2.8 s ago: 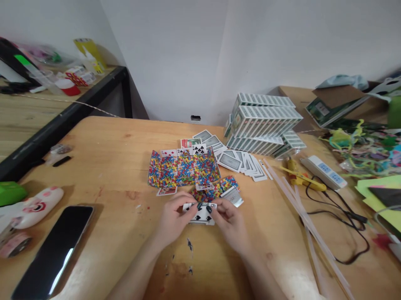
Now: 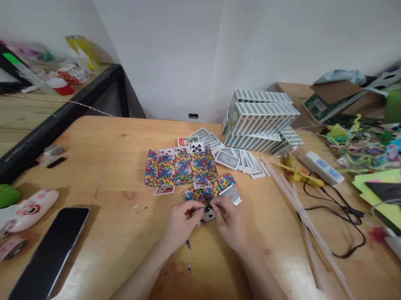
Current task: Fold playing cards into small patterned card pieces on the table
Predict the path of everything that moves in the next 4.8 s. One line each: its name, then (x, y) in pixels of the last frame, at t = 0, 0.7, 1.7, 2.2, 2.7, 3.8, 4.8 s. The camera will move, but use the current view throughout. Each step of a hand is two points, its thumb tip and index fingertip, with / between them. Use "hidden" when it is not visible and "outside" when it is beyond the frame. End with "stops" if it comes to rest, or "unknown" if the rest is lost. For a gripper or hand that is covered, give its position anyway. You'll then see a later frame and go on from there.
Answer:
six of spades playing card: (207, 215) (212, 211) (213, 217) (205, 218) (210, 219) (214, 217) (200, 221)
left hand: (203, 212)/(207, 211) (204, 216)/(211, 207) (206, 221)/(214, 209) (206, 209)/(207, 212) (205, 216)/(211, 207) (208, 220)/(214, 212) (200, 205)/(198, 210)
right hand: (214, 206)/(210, 207) (214, 200)/(213, 202) (217, 201)/(212, 203) (211, 204)/(203, 205) (214, 202)/(205, 203) (221, 200)/(215, 201) (202, 208)/(201, 216)

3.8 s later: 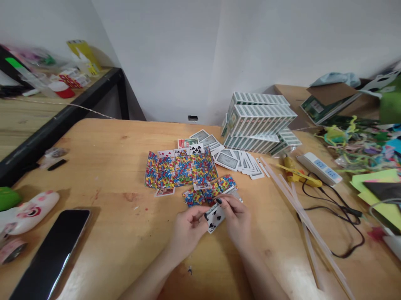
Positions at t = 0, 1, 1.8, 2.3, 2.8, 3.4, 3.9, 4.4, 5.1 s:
six of spades playing card: (214, 217) (200, 222) (197, 222) (196, 222) (194, 221) (191, 214) (193, 216) (192, 217) (203, 201)
left hand: (209, 221)/(214, 213) (201, 206)/(199, 211) (195, 204)/(194, 211) (193, 202)/(191, 211) (191, 201)/(190, 208) (186, 199)/(185, 207) (187, 200)/(187, 207) (191, 201)/(189, 206) (192, 200)/(194, 197)
right hand: (221, 200)/(215, 202) (202, 209)/(201, 217) (202, 213)/(197, 218) (205, 218)/(201, 227) (205, 221)/(194, 225) (202, 209)/(200, 219) (204, 215)/(197, 220) (200, 212)/(197, 220) (204, 207)/(202, 212)

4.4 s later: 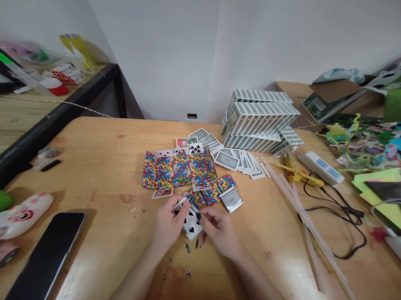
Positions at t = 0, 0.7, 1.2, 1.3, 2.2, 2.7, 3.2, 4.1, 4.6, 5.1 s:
six of spades playing card: (190, 220) (202, 202) (205, 215) (203, 214) (196, 222) (194, 220) (199, 212) (208, 214) (209, 212) (193, 217)
left hand: (189, 202)/(187, 208) (191, 201)/(193, 199) (197, 209)/(201, 208) (195, 208)/(198, 205) (194, 208)/(194, 204) (193, 205)/(190, 201) (194, 207)/(196, 202) (198, 219)/(207, 212) (198, 212)/(202, 212) (189, 200)/(188, 206)
right hand: (198, 215)/(196, 222) (203, 209)/(201, 214) (208, 207)/(207, 209) (207, 208)/(206, 212) (206, 220)/(198, 226) (205, 221)/(192, 224) (209, 208)/(204, 207) (218, 206)/(212, 205) (220, 202)/(218, 201) (203, 211)/(201, 215)

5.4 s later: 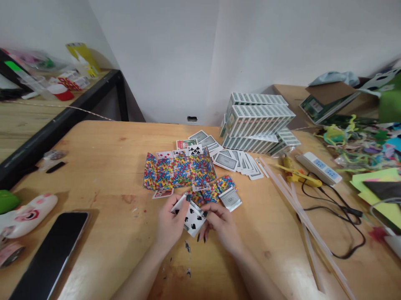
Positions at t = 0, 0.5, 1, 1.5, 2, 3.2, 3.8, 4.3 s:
six of spades playing card: (192, 217) (193, 219) (198, 206) (200, 206) (209, 200) (208, 201) (208, 200) (204, 207)
left hand: (187, 201)/(185, 208) (191, 202)/(191, 204) (191, 201)/(192, 195) (191, 202)/(191, 188) (206, 219)/(199, 188) (204, 218)/(198, 189) (204, 215)/(199, 190) (199, 212)/(195, 187)
right hand: (204, 213)/(201, 213) (200, 208)/(201, 219) (207, 204)/(205, 203) (209, 204)/(207, 191) (217, 198)/(216, 187) (216, 199)/(214, 188) (216, 199)/(214, 189) (211, 203)/(210, 194)

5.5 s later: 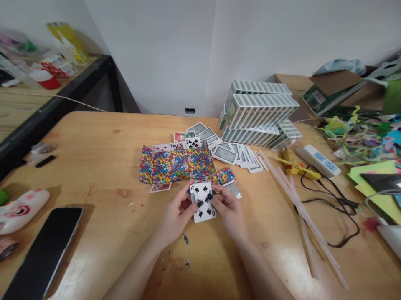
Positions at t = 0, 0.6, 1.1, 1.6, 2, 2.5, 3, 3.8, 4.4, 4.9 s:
six of spades playing card: (203, 203) (200, 212) (202, 219) (200, 222) (196, 218) (192, 228) (187, 214) (190, 213) (194, 214) (199, 216)
left hand: (198, 204)/(195, 183) (193, 201)/(199, 195) (192, 206)/(200, 204) (191, 207)/(199, 208) (192, 206)/(202, 204) (190, 210)/(199, 212) (193, 204)/(199, 193) (195, 202)/(198, 201) (194, 203)/(198, 202) (200, 208)/(204, 207)
right hand: (211, 196)/(210, 189) (210, 200)/(209, 198) (213, 205)/(210, 204) (213, 206)/(207, 204) (205, 197)/(206, 205) (203, 211)/(200, 221) (198, 209)/(190, 217) (193, 208)/(186, 214) (196, 205)/(190, 214) (198, 214)/(196, 219)

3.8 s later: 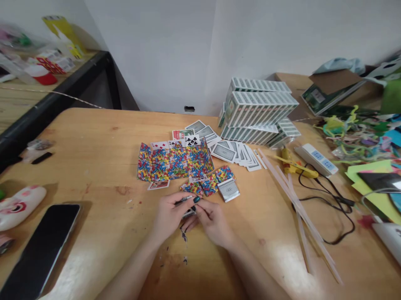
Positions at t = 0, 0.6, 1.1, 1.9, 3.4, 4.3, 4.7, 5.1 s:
six of spades playing card: (189, 210) (192, 211) (198, 214) (189, 211) (203, 201) (201, 200) (199, 201) (203, 202)
left hand: (194, 199)/(197, 199) (193, 201)/(197, 200) (198, 205)/(202, 204) (185, 196)/(190, 196) (192, 211)/(203, 199) (195, 202)/(199, 200) (192, 206)/(201, 198) (188, 213)/(204, 200)
right hand: (192, 206)/(185, 212) (194, 202)/(188, 211) (196, 211)/(194, 216) (197, 215)/(187, 218) (211, 200)/(205, 198) (208, 205)/(202, 198) (206, 203)/(203, 196) (214, 203)/(204, 198)

